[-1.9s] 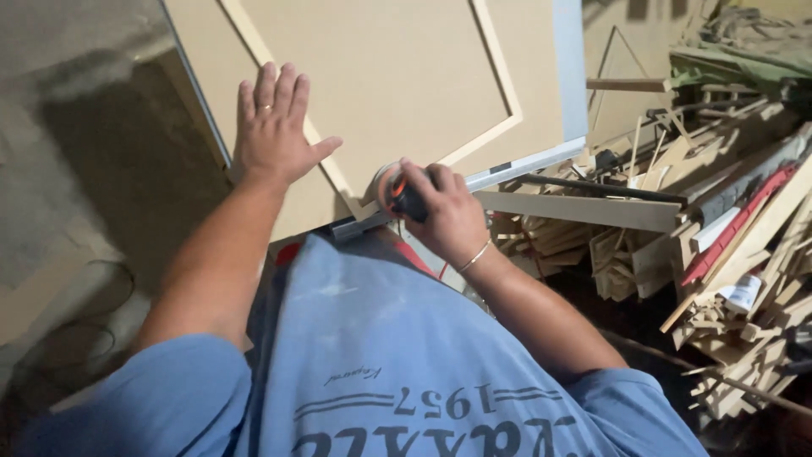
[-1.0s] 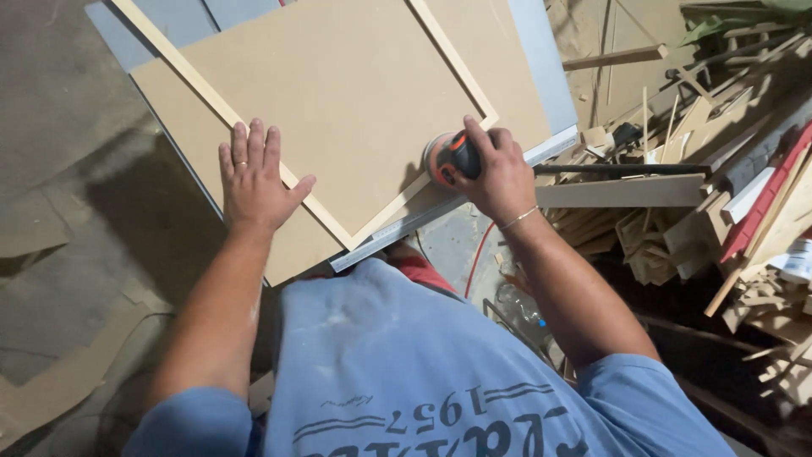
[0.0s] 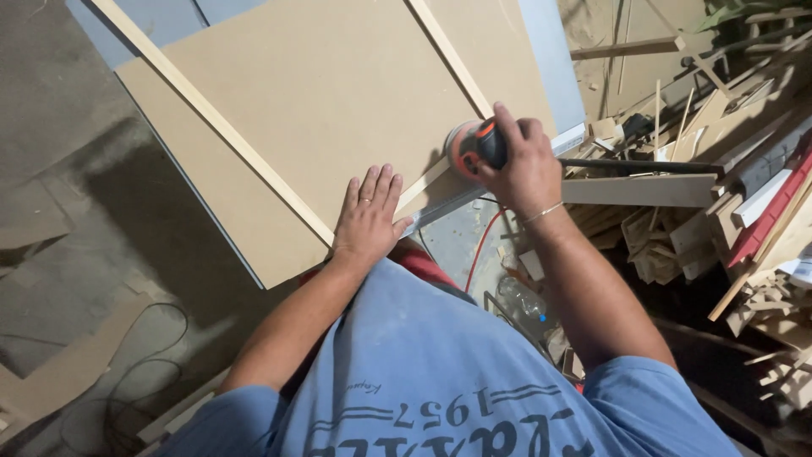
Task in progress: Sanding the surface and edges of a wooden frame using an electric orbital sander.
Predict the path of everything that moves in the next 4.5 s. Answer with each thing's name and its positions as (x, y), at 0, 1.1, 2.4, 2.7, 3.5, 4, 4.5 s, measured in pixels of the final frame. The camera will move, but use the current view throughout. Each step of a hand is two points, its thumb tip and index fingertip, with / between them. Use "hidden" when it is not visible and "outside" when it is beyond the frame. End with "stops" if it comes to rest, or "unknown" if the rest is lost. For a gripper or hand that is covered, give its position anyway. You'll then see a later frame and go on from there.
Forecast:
orange and black orbital sander: (475, 149) (457, 157) (428, 183) (426, 186) (507, 131) (485, 103) (472, 76)
right hand: (480, 170)/(498, 107) (464, 179)/(473, 116) (435, 208)/(432, 146) (436, 213)/(432, 153) (508, 138)/(545, 79) (492, 109)/(514, 40) (476, 77)/(493, 23)

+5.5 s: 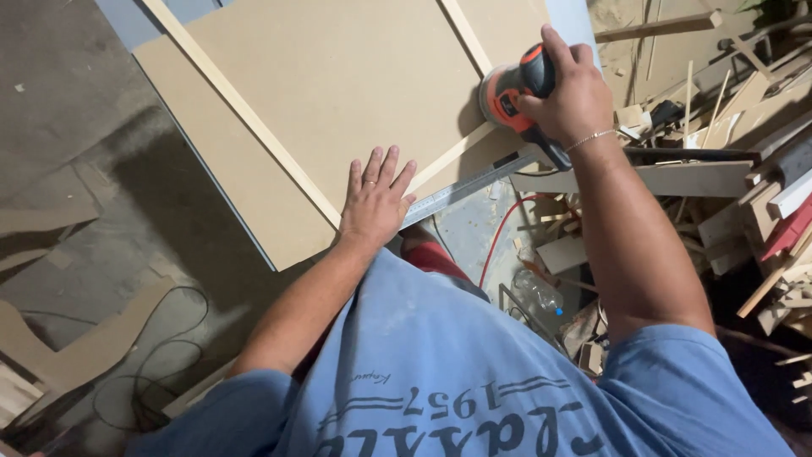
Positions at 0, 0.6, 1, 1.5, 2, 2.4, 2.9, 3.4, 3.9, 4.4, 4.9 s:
orange and black orbital sander: (516, 94) (488, 130) (444, 160) (464, 144) (456, 141) (447, 152) (425, 171) (423, 174) (444, 163) (467, 150) (493, 139)
rectangular light wooden frame: (322, 63) (322, 63) (322, 63) (322, 63) (323, 72) (324, 68) (315, 63) (300, 43) (288, 53) (291, 75) (316, 79)
left hand: (414, 197)/(413, 161) (414, 197)/(411, 160) (418, 211)/(399, 158) (417, 202)/(385, 151) (316, 191)/(306, 140) (342, 192)/(324, 141) (365, 180)/(339, 133) (337, 172)/(325, 141) (356, 179)/(351, 160) (385, 178)/(376, 164) (423, 172)/(413, 168)
right hand: (525, 102)/(545, 29) (495, 155)/(512, 83) (452, 186)/(451, 123) (474, 168)/(481, 102) (468, 160)/(472, 94) (458, 175)/(462, 108) (438, 194)/(434, 131) (434, 199)/(431, 136) (455, 187)/(460, 123) (473, 171)/(492, 104) (497, 154)/(527, 91)

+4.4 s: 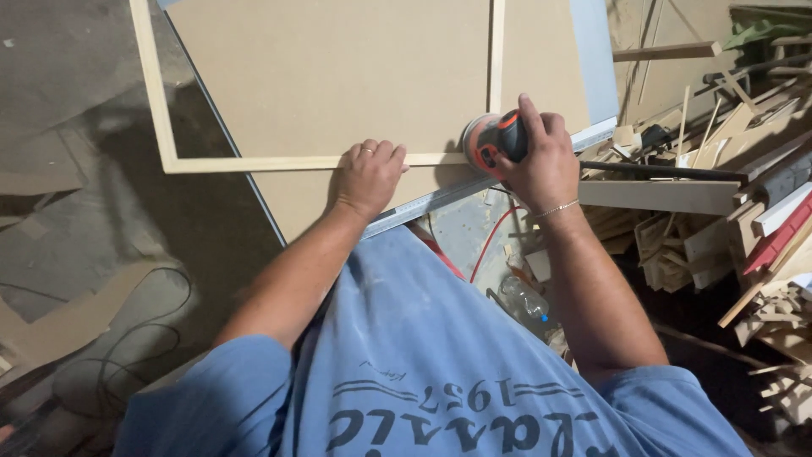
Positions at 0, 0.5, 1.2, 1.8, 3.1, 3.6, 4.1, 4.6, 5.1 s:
orange and black orbital sander: (495, 142) (519, 134) (551, 121) (551, 116) (470, 151) (540, 129) (579, 104) (571, 96) (571, 97)
rectangular light wooden frame: (324, 53) (347, 59) (367, 78) stops
left hand: (407, 164)/(400, 150) (446, 161)/(435, 158) (438, 183)/(439, 150) (403, 189)/(409, 162) (402, 191)/(394, 180) stops
right hand: (498, 163)/(524, 99) (521, 149)/(557, 90) (557, 130)/(599, 72) (557, 124)/(594, 66) (467, 171)/(488, 112) (539, 132)/(580, 79) (589, 104)/(631, 49) (581, 97)/(617, 40) (581, 102)/(617, 43)

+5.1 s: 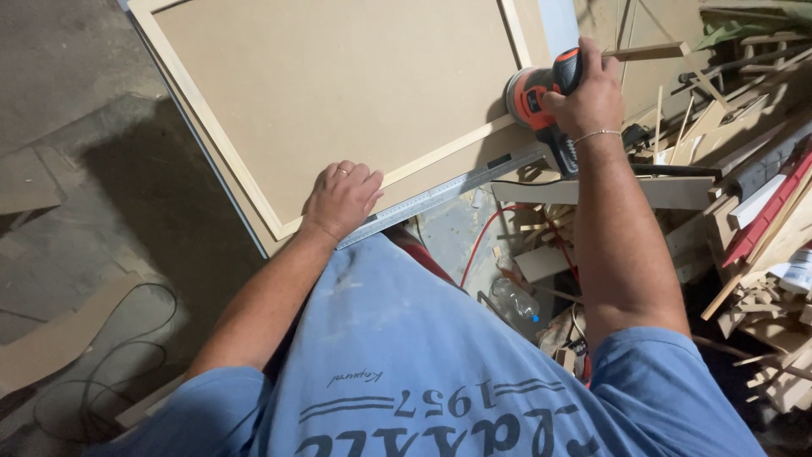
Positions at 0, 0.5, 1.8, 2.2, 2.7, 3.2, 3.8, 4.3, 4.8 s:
orange and black orbital sander: (542, 96) (540, 97) (537, 99) (527, 103) (495, 115) (513, 125) (475, 143) (438, 154) (477, 137)
right hand: (551, 100)/(582, 42) (548, 102)/(579, 43) (546, 105)/(576, 44) (532, 110)/(564, 48) (504, 126)/(518, 62) (518, 134)/(544, 75) (479, 163)/(498, 102) (443, 180)/(455, 116) (472, 156)/(501, 93)

